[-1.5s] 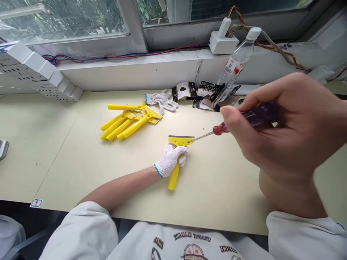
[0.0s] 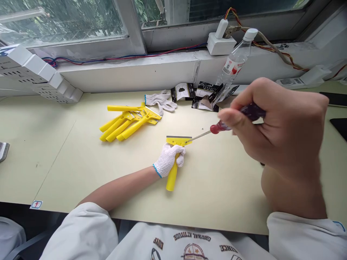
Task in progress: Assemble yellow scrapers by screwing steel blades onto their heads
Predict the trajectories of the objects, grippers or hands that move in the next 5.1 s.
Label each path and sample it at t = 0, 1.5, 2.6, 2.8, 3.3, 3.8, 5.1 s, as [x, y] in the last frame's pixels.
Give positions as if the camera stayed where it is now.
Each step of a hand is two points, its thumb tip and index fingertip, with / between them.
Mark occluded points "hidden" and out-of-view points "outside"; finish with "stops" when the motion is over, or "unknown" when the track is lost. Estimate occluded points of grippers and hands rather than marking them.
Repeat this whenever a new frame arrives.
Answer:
screwdriver with purple and red handle: hidden [220, 129] [214, 123] stops
small metal screw: [202, 129] [202, 129] [202, 128] [200, 129] [194, 133] [186, 138] hidden
left hand: [184, 149]/[183, 152] [188, 147]/[189, 133] [183, 142]/[181, 139] [184, 141]/[181, 137] stops
right hand: [216, 111]/[232, 118] [210, 110]/[218, 113] [207, 127]/[207, 129] [207, 127]/[208, 130] [188, 140]/[192, 142] [188, 141]/[192, 137] [192, 140]/[189, 142]

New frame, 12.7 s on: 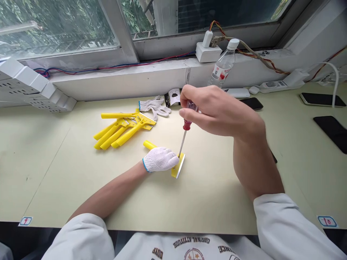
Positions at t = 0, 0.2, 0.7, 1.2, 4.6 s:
right hand: [182, 115]/[183, 115] [179, 119]/[182, 119] [183, 117]/[182, 120] [180, 122]/[183, 120] [188, 104]/[195, 109]

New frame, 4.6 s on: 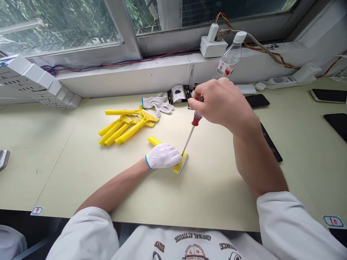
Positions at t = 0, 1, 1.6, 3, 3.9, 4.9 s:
yellow scraper with steel blade: [170, 154] [161, 138] [152, 133] [153, 134] [169, 139] [170, 141]
screwdriver with purple and red handle: [195, 123] [196, 133] [206, 141] [205, 142] [209, 120] [208, 122]
left hand: [179, 155]/[175, 158] [169, 140]/[174, 133] [173, 139]/[178, 132] [171, 137]/[173, 128] [182, 151]/[186, 140] [181, 152]/[184, 147]
right hand: [191, 101]/[198, 106] [190, 123]/[184, 117] [195, 130]/[191, 122] [196, 130]/[192, 119] [215, 116]/[217, 114] [212, 118]/[216, 114]

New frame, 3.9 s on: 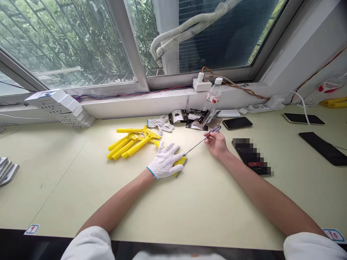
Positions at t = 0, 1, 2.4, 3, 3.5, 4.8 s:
screwdriver with purple and red handle: [205, 138] [205, 139] [200, 134] [200, 134] [199, 135] [195, 131]
right hand: [209, 134]/[212, 133] [208, 135]/[210, 133] [202, 131]/[204, 125] [202, 132]/[204, 125] [201, 136]/[203, 128] [193, 119]/[195, 123]

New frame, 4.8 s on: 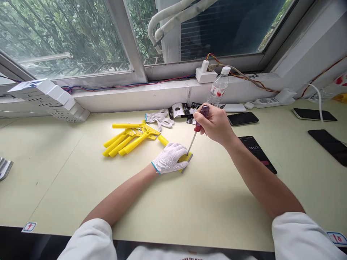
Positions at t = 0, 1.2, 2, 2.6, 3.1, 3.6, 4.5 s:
screwdriver with purple and red handle: [197, 129] [198, 137] [198, 148] [192, 140] [200, 145] [194, 148] [193, 143]
right hand: [195, 114]/[198, 119] [191, 134]/[203, 127] [207, 144]/[209, 151] [184, 137]/[187, 136] [203, 140]/[201, 145] [190, 132]/[188, 140] [185, 134]/[189, 140]

